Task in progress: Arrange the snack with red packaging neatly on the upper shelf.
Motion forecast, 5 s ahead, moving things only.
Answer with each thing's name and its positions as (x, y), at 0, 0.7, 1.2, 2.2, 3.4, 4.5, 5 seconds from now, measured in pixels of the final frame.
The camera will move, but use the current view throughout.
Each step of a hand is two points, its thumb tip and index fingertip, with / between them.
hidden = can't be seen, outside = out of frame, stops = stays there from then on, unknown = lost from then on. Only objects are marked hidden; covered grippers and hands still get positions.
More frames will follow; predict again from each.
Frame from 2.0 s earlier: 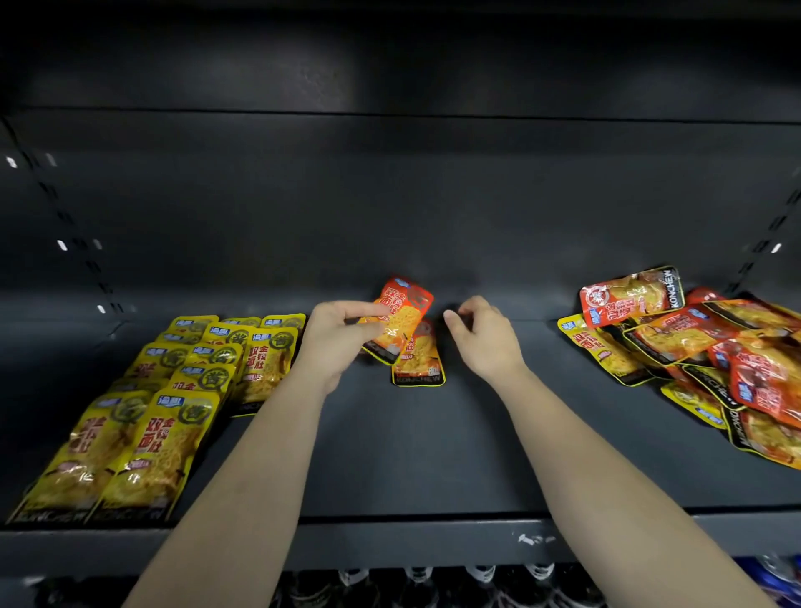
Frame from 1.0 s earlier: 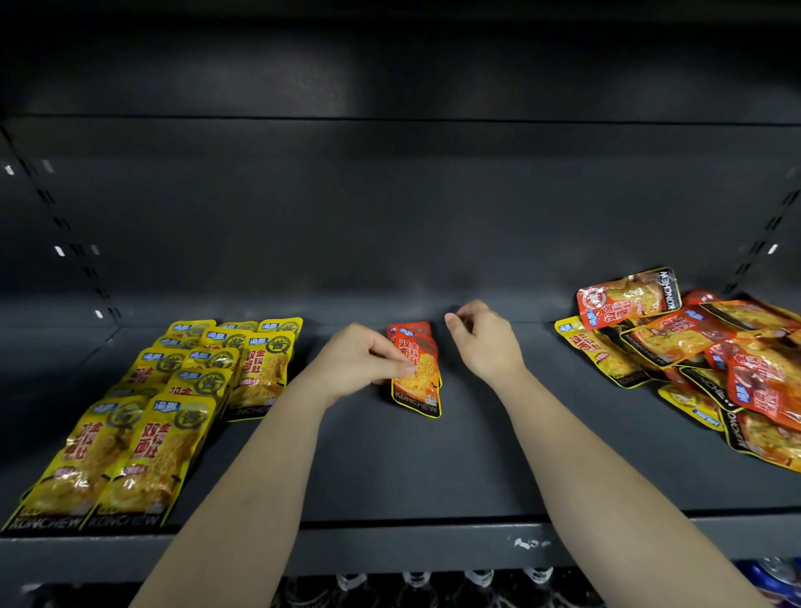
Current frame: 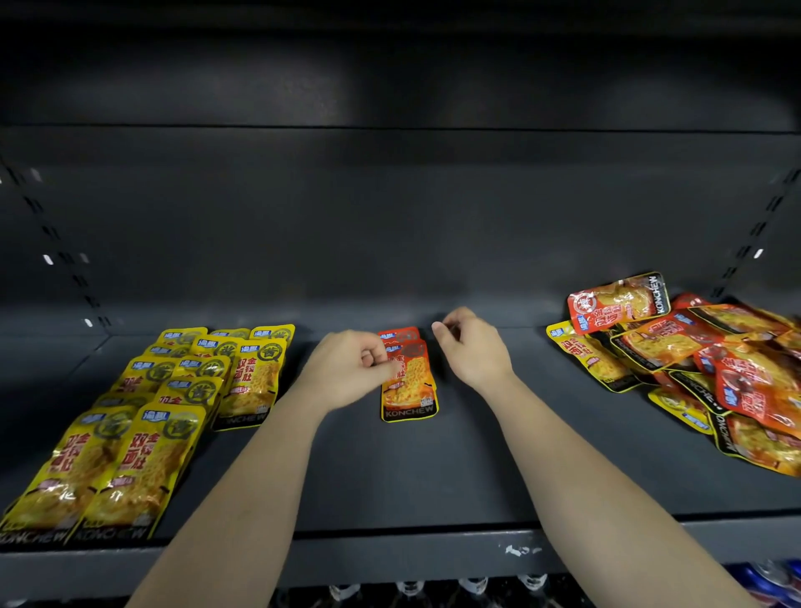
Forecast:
yellow snack packet: (593, 356) (593, 356) (593, 356) (604, 306) (678, 307) (611, 318) (445, 327)
yellow snack packet: (681, 409) (681, 409) (681, 409) (681, 409) (674, 408) (534, 338) (380, 316)
left hand: (399, 364)/(377, 374) (503, 328)/(493, 335) (593, 334)/(585, 328) (621, 333)/(590, 280) (671, 401)/(651, 398) (542, 339)/(524, 321) (379, 309)/(391, 300)
right hand: (438, 321)/(444, 327) (547, 312)/(545, 307) (651, 316)/(646, 312) (639, 315)/(636, 302) (664, 303)/(694, 299) (599, 319)/(603, 297) (443, 322)/(448, 314)

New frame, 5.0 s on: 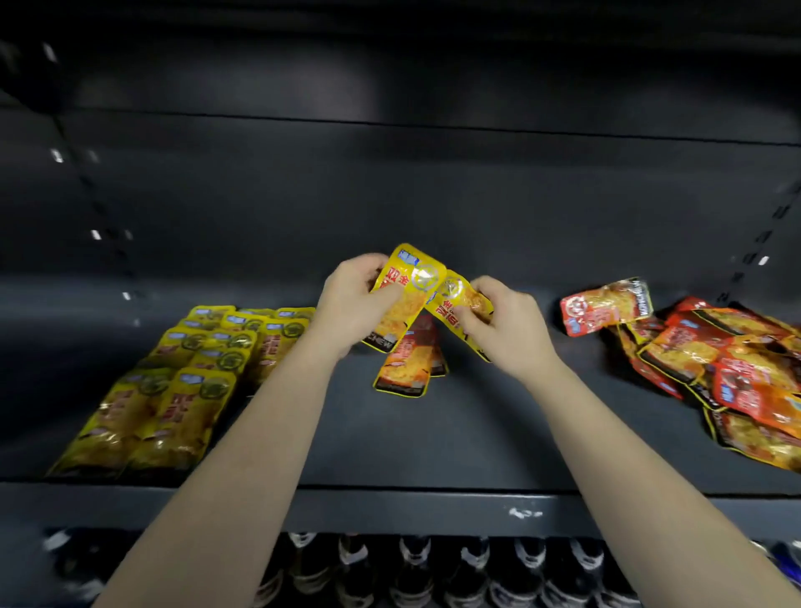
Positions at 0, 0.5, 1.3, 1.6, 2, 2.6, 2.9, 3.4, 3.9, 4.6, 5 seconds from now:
yellow snack packet: (461, 310) (349, 333) (275, 377) (273, 381) (280, 350) stops
yellow snack packet: (400, 297) (275, 282) (239, 284) (247, 283) (254, 290) (250, 366) (269, 403) (275, 409) (264, 421) (251, 409) (251, 409)
left hand: (400, 291)/(411, 283) (273, 277)/(281, 273) (230, 276)/(239, 265) (237, 276)/(245, 266) (243, 285)/(252, 276) (247, 349)/(257, 292) (264, 388)/(262, 331) (267, 397)/(257, 341) (272, 382)/(268, 323) (500, 323)/(495, 287) (596, 332)/(586, 299)
right hand: (458, 307)/(463, 300) (344, 320)/(356, 311) (275, 359)/(293, 353) (273, 363)/(301, 350) (314, 346)/(324, 340) (334, 355)/(338, 344) (335, 358)/(332, 349) (336, 358)/(332, 351) (333, 354)/(331, 345) (522, 326)/(519, 313) (633, 321)/(626, 309)

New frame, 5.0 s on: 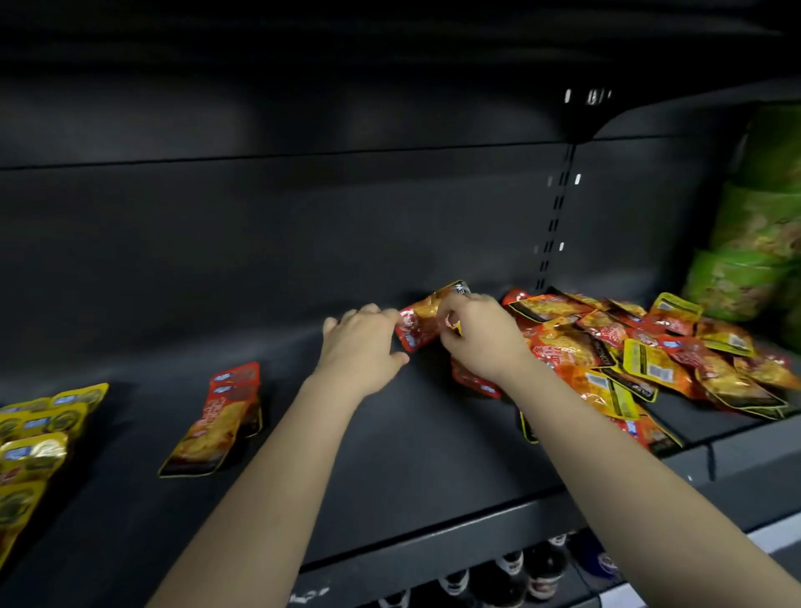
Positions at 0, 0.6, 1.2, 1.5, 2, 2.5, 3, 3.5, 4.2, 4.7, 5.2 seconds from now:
red snack packet: hidden hidden (477, 309) (482, 293) (495, 290) (488, 291) (399, 308) (306, 342) (200, 425) (181, 455) (178, 458)
red snack packet: (474, 377) (474, 377) (474, 377) (474, 377) (467, 372) (416, 360) (323, 342) (203, 316) (154, 351) (164, 363) (164, 380)
left hand: (408, 349)/(400, 316) (493, 335)/(472, 322) (467, 323)/(459, 319) (474, 314)/(466, 311) (481, 362)/(453, 343) (415, 360)/(399, 354) (326, 338)/(322, 331) (217, 323)/(181, 293) (174, 322)/(156, 321) (173, 336)/(164, 325) (178, 355)/(169, 347)
right hand: (447, 329)/(442, 318) (500, 306)/(495, 295) (503, 288)/(507, 281) (482, 300)/(486, 286) (493, 293)/(504, 291) (486, 292)/(502, 296) (401, 306)/(405, 296) (307, 331)/(314, 330) (206, 410)/(214, 390) (197, 434)/(217, 426) (194, 440)/(235, 397)

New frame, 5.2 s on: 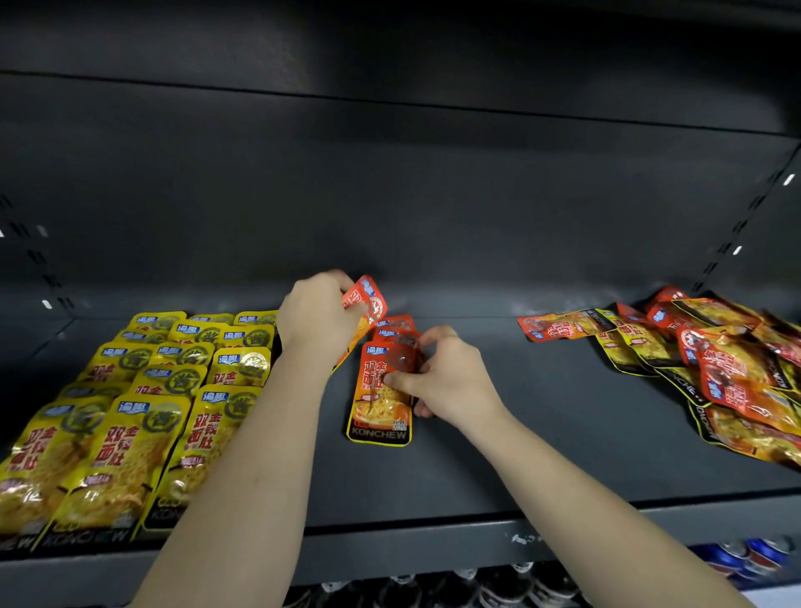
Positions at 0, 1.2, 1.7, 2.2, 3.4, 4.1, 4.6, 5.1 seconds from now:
red snack packet: (384, 392) (386, 358) stops
red snack packet: (355, 318) (380, 418) (378, 422) (382, 424) (398, 427) (398, 419) stops
red snack packet: (562, 326) (562, 326) (562, 326) (562, 326) (562, 326) (562, 326) (562, 326) (595, 324)
left hand: (364, 297)/(354, 288) (378, 396)/(362, 361) (380, 402)/(354, 366) (396, 390)/(386, 370) (402, 375)/(387, 365) (396, 343)/(369, 315) (547, 332)/(526, 302) (599, 353)/(572, 321)
right hand: (384, 378)/(416, 346) (429, 370)/(419, 350) (454, 341)/(447, 314) (438, 349)/(435, 323) (424, 348)/(426, 327) (437, 341)/(434, 323) (594, 326)/(585, 316) (666, 341)/(652, 330)

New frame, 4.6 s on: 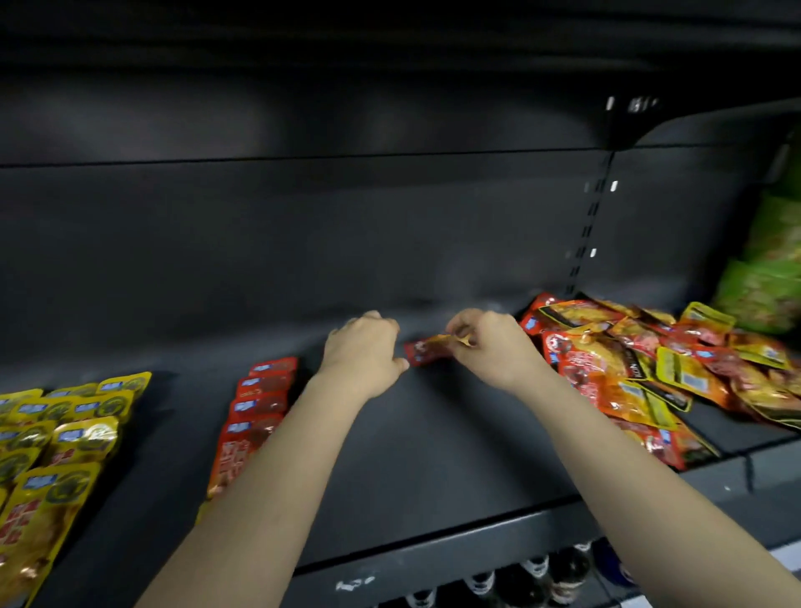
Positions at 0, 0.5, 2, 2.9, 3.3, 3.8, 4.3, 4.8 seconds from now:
red snack packet: (436, 349) (463, 340) (621, 324) (458, 337) (296, 411) (240, 490) (239, 504) (239, 494)
red snack packet: (613, 395) hidden (602, 400) (423, 334) (223, 322) (211, 350) (211, 353) (240, 334)
left hand: (408, 357)/(392, 329) (475, 368)/(453, 340) (590, 407)/(609, 376) (421, 334)/(424, 312) (203, 326)/(198, 306) (189, 358)/(190, 345) (192, 359)/(190, 344) (244, 326)/(237, 315)
right hand: (454, 344)/(447, 335) (526, 349)/(514, 339) (625, 304)/(636, 301) (447, 324)/(452, 307) (281, 398)/(300, 359) (233, 471)/(251, 433) (231, 499)/(258, 449) (270, 390)/(293, 351)

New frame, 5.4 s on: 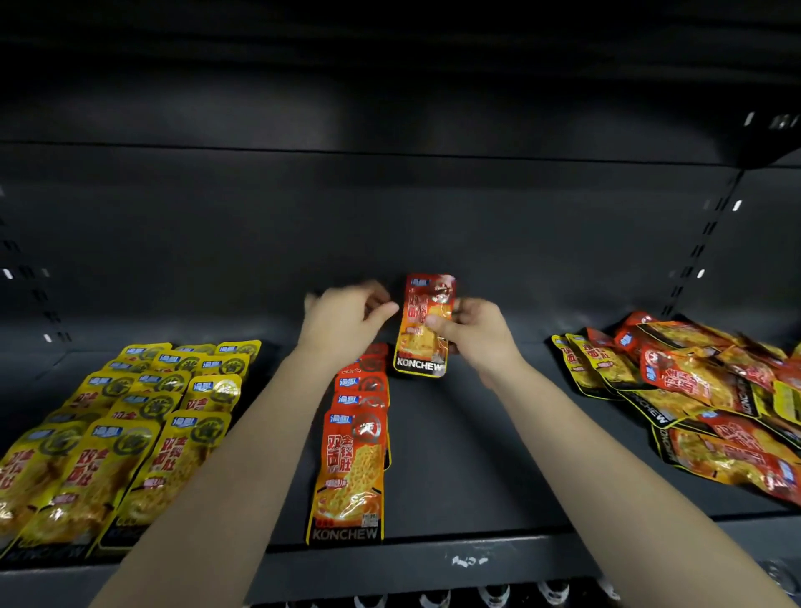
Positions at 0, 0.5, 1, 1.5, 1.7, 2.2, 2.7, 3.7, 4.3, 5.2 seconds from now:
red snack packet: (425, 325) (411, 365) (408, 370) stops
red snack packet: (691, 380) (691, 380) (691, 380) (691, 380) (691, 380) (691, 380) (712, 347) (652, 346) (642, 335) (387, 304)
red snack packet: (728, 460) (728, 460) (728, 460) (728, 460) (728, 460) (728, 460) (728, 460) (735, 465) (720, 427) (477, 366)
left hand: (394, 299)/(386, 298) (350, 319)/(346, 316) (370, 328)/(369, 317) (481, 324)/(485, 306) (563, 326)/(566, 307) (643, 346)/(644, 335) (636, 335)/(625, 327) (637, 338)/(637, 330) (631, 325)/(627, 313) (370, 298)/(366, 275)
right hand: (425, 322)/(431, 315) (404, 358)/(416, 347) (407, 342)/(433, 336) (532, 345)/(527, 336) (621, 348)/(609, 342) (680, 389)/(688, 353) (693, 355)/(718, 350) (727, 462)/(709, 430) (734, 455)/(709, 412) (464, 351)/(466, 330)

